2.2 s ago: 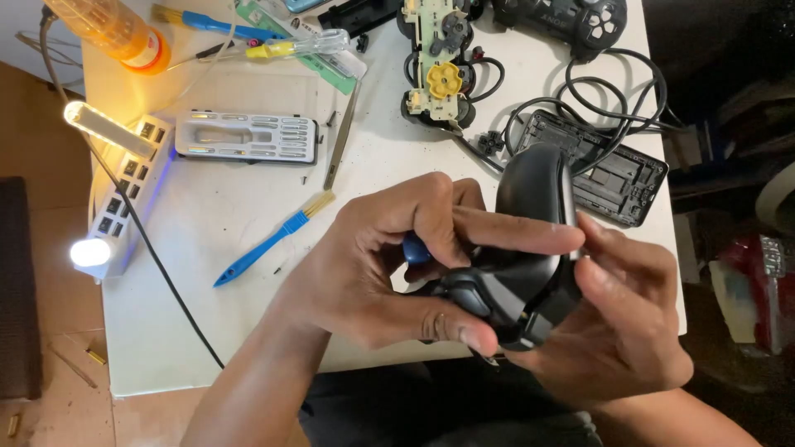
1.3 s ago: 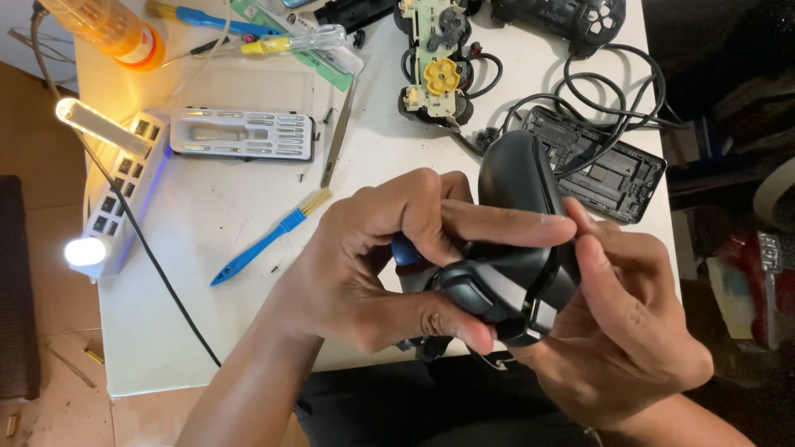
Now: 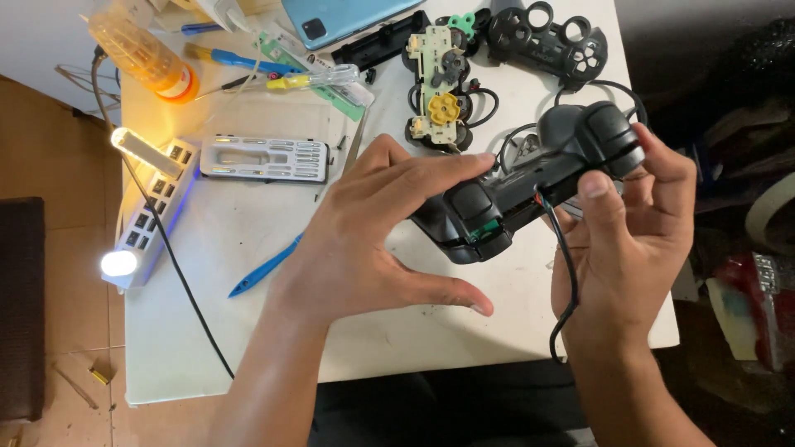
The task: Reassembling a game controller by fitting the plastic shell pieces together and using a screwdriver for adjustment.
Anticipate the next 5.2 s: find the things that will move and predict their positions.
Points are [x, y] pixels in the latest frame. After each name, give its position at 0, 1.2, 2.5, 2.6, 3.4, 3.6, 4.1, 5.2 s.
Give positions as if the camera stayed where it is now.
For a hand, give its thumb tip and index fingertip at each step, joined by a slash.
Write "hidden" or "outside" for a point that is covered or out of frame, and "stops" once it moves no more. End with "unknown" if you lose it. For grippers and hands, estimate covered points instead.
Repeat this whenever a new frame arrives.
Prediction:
black wired game controller: [528, 184] [493, 184] [483, 232] [491, 217] [528, 230] [536, 226] [469, 142] [501, 156]
dark blue precision screwdriver: hidden [390, 254] [402, 239] [412, 244] [448, 265] [449, 262] [422, 235] [427, 257]
left hand: [488, 310]/[481, 163] [481, 261]/[466, 151] [486, 266]/[493, 218] [516, 311]/[508, 199] [525, 331]/[555, 223] [530, 327]/[556, 221] [505, 267]/[471, 164] [387, 264]/[364, 273]
right hand: [593, 172]/[632, 140] [493, 249]/[538, 214] [472, 353]/[533, 265] [502, 313]/[543, 224] [510, 336]/[579, 275] [521, 336]/[585, 270] [530, 245]/[532, 122] [582, 220]/[511, 192]

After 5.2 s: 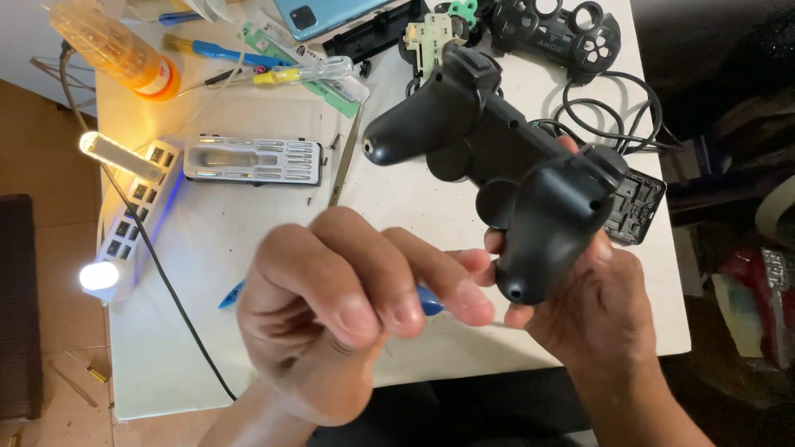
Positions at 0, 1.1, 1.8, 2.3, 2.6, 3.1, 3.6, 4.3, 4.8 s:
black wired game controller: [507, 161] [553, 150] [516, 163] [505, 166] [495, 165] [474, 169] stops
dark blue precision screwdriver: [429, 302] [416, 284] [447, 298] [424, 295] [425, 300] [415, 296] [433, 277] [423, 285] [425, 287]
left hand: [382, 312]/[354, 323] [434, 292]/[426, 279] [444, 304]/[460, 274] [428, 312]/[457, 277] [412, 298]/[450, 278] [455, 276]/[451, 310] [459, 281]/[435, 279] [446, 314]/[427, 269] [470, 314]/[429, 273]
right hand: [597, 234]/[517, 199] [517, 259]/[596, 152] [530, 274]/[558, 157] [515, 275]/[541, 166] [499, 288]/[539, 166] [488, 276]/[491, 206] [493, 271]/[492, 200] [492, 269]/[489, 197] [489, 268]/[486, 201]

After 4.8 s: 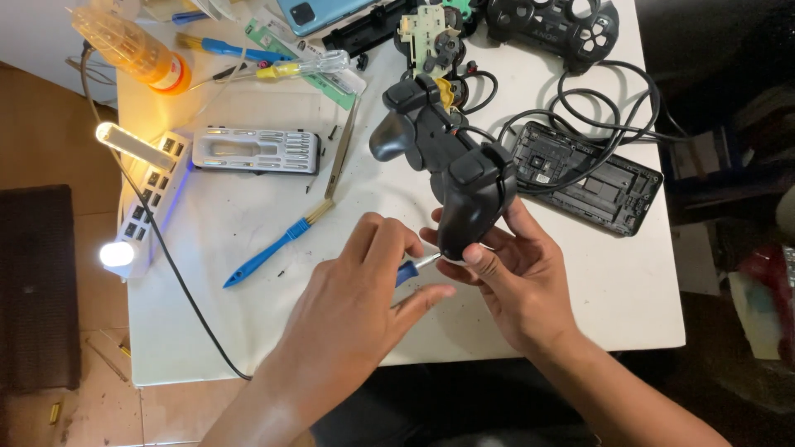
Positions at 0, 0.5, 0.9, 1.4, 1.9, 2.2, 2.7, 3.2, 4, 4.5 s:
black wired game controller: [451, 159] [442, 166] [435, 198] [454, 206] [461, 209] [447, 211] [435, 195] [422, 220] [420, 282] [428, 286]
dark blue precision screwdriver: [406, 271] [379, 271] [365, 219] [377, 228] [383, 231] [368, 244] [398, 266] [384, 295] [303, 291] [301, 297]
left hand: [449, 298]/[410, 257] [432, 302]/[372, 280] [445, 232]/[379, 224] [450, 258]/[390, 238] [456, 273]/[397, 244] [439, 276]/[380, 257] [468, 274]/[407, 277] [387, 306]/[402, 278] [368, 291]/[309, 294] [373, 298]/[312, 306]
right hand: [466, 253]/[470, 190] [456, 259]/[461, 193] [434, 297]/[474, 197] [452, 296]/[471, 214] [453, 315]/[485, 219] [435, 316]/[482, 214] [463, 281]/[465, 197] [463, 277]/[454, 204] [458, 299]/[447, 261] [466, 305]/[458, 264]

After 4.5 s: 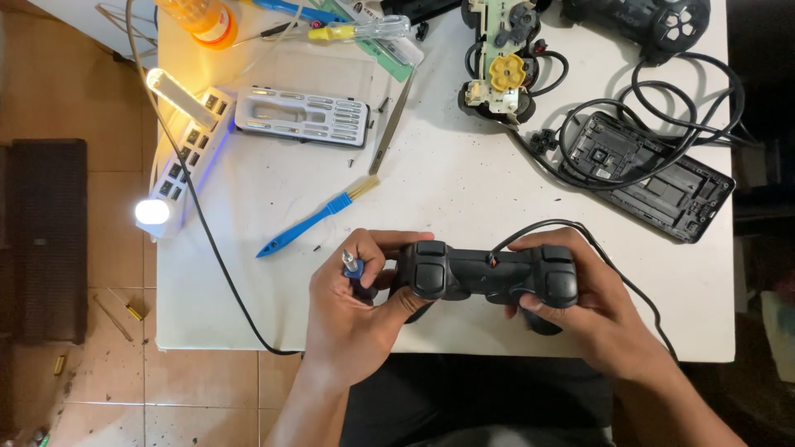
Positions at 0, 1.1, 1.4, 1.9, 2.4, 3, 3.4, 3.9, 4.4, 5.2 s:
black wired game controller: [489, 276] [531, 227] [518, 225] [523, 223] [528, 222] [524, 237] [516, 240] [515, 230] [516, 231] [520, 236]
dark blue precision screwdriver: [356, 274] [303, 128] [337, 163] [336, 175] [306, 169] [305, 187] [305, 167] [556, 290] [548, 293] [511, 272]
left hand: [431, 282]/[369, 286] [327, 129]/[303, 153] [356, 160]/[341, 160] [343, 176]/[347, 158] [328, 165]/[334, 154] [331, 179]/[333, 177] [318, 184]/[323, 131] [561, 295]/[559, 266] [555, 303]/[565, 271] [534, 279]/[500, 245]
right hand: [525, 299]/[517, 255] [605, 235]/[556, 228] [580, 234]/[555, 230] [594, 226]/[558, 228] [601, 229]/[565, 231] [598, 255]/[549, 235] [589, 248]/[551, 224] [584, 249]/[555, 206] [574, 256]/[551, 209] [587, 247]/[549, 236]

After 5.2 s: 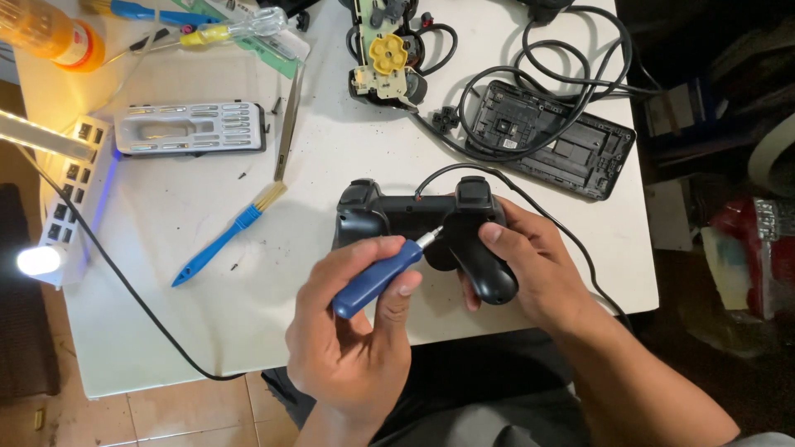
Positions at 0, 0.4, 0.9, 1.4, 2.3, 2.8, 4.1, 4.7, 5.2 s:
black wired game controller: [420, 226] [415, 224] [413, 225] [412, 213] [419, 194] [427, 168] [400, 87] [425, 80] [417, 85]
dark blue precision screwdriver: [383, 273] [429, 262] [459, 281] [468, 239] [478, 215] [479, 203] [394, 136] [419, 126] [418, 135]
left hand: [409, 276]/[366, 248] [455, 267]/[419, 241] [476, 272]/[463, 256] [487, 238]/[483, 257] [473, 245]/[465, 221] [480, 223]/[469, 202] [423, 138]/[364, 193] [447, 154]/[412, 125] [439, 150]/[444, 127]
right hand: [483, 227]/[451, 221] [480, 229]/[457, 230] [478, 230]/[457, 226] [476, 214]/[477, 238] [477, 205]/[479, 227] [501, 180]/[473, 167] [441, 107]/[431, 99] [464, 113]/[457, 106] [453, 120]/[465, 146]

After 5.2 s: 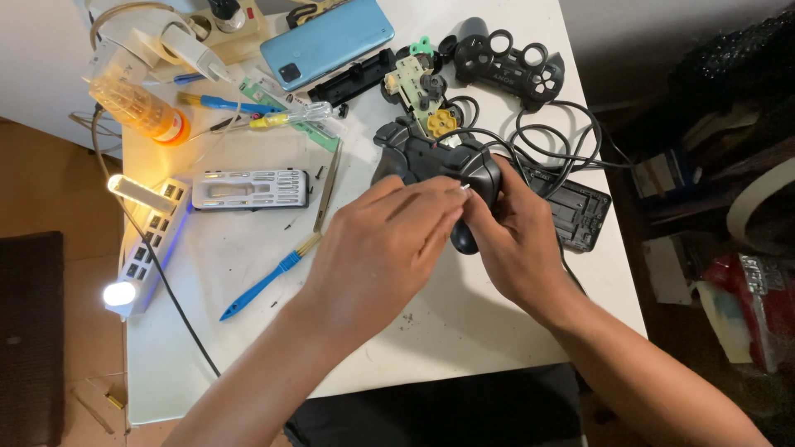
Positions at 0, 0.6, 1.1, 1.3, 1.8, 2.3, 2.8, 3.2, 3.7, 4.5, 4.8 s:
dark blue precision screwdriver: [440, 200] [440, 208] [413, 218] [448, 201] [421, 209] [443, 203] [420, 203] [442, 206] [417, 213] [421, 207] [415, 206]
left hand: [455, 211]/[458, 195] [438, 202]/[448, 202] [440, 206]/[438, 225] [445, 209]/[437, 217] [441, 195]/[437, 203] [458, 207]/[428, 215] [442, 194]/[441, 216] [431, 213]/[433, 210] [454, 211]/[415, 250] [447, 199]/[445, 186] [449, 201]/[440, 220]
right hand: [464, 189]/[473, 208] [458, 195]/[459, 187] [460, 202]/[463, 192] [464, 201]/[470, 203] [460, 195]/[459, 173] [461, 197]/[463, 165] [464, 193]/[464, 185] [459, 201]/[453, 189] [457, 197]/[455, 173] [465, 191]/[463, 170] [463, 193]/[465, 174]

